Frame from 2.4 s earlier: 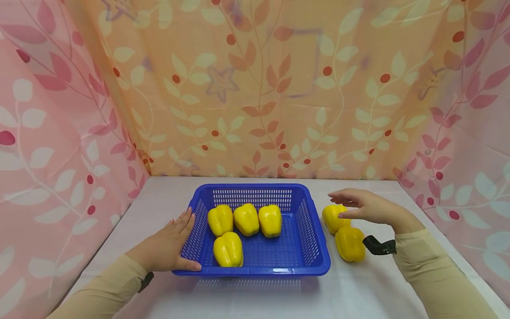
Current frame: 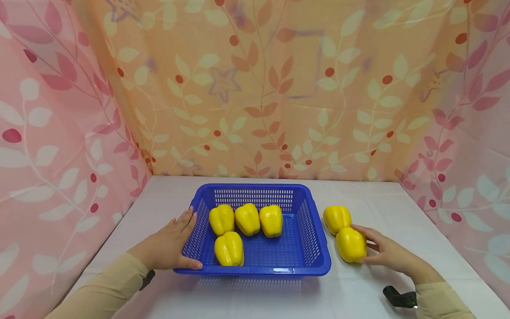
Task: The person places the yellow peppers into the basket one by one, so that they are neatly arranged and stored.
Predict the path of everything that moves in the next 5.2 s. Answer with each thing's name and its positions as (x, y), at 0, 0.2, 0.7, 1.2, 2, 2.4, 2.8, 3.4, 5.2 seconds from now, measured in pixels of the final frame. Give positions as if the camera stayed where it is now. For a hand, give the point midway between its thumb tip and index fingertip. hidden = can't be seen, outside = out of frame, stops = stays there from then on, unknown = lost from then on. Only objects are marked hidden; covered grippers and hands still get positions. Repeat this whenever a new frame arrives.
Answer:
yellow bell pepper: (351, 245) (351, 245) (350, 244) (351, 245) (353, 247) (356, 245) (357, 237) (351, 221) (288, 211)
right hand: (355, 244) (354, 245) (354, 243) (355, 244) (356, 247) (360, 245) (362, 237) (354, 222) (290, 211)

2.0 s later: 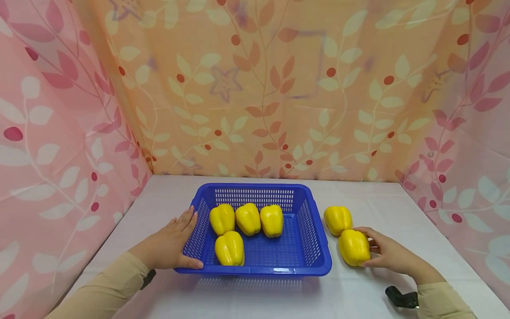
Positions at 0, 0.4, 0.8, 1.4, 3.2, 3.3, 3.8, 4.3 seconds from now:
yellow bell pepper: (354, 247) (356, 245) (358, 237) (352, 222) (290, 211) (286, 212) (271, 221) (261, 228)
right hand: (357, 248) (360, 245) (363, 237) (355, 222) (291, 211) (287, 212) (272, 221) (262, 227)

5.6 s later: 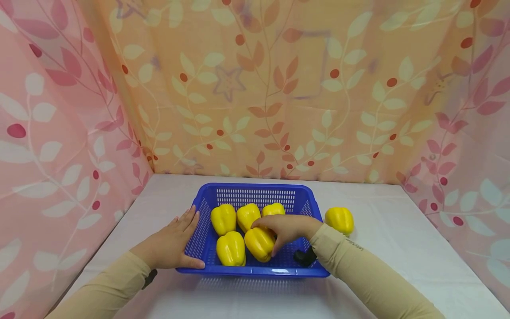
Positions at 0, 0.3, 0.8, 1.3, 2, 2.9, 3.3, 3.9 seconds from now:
right hand: (258, 243) (258, 246) (257, 246) (258, 246) (256, 243) (264, 228) (274, 219) (298, 210)

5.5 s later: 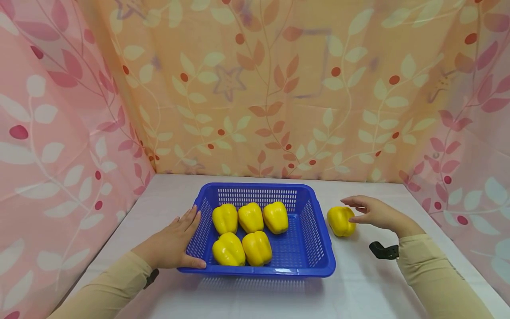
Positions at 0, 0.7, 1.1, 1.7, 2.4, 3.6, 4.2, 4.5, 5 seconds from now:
yellow bell pepper: (341, 222) (341, 222) (341, 222) (341, 220) (341, 219) (341, 212) (337, 200) (330, 197) (318, 199)
right hand: (345, 212) (343, 215) (343, 217) (343, 220) (341, 219) (344, 213) (339, 200) (331, 197) (321, 200)

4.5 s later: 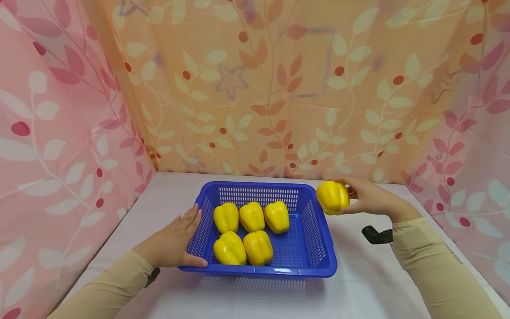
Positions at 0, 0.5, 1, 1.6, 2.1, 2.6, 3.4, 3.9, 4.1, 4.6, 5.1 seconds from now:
yellow bell pepper: (332, 198) (321, 199) (305, 208) (289, 217) (281, 226) (281, 231) (281, 240) (281, 245) stops
right hand: (333, 197) (323, 200) (306, 209) (288, 217) (281, 225) (281, 231) (280, 241) (280, 246) stops

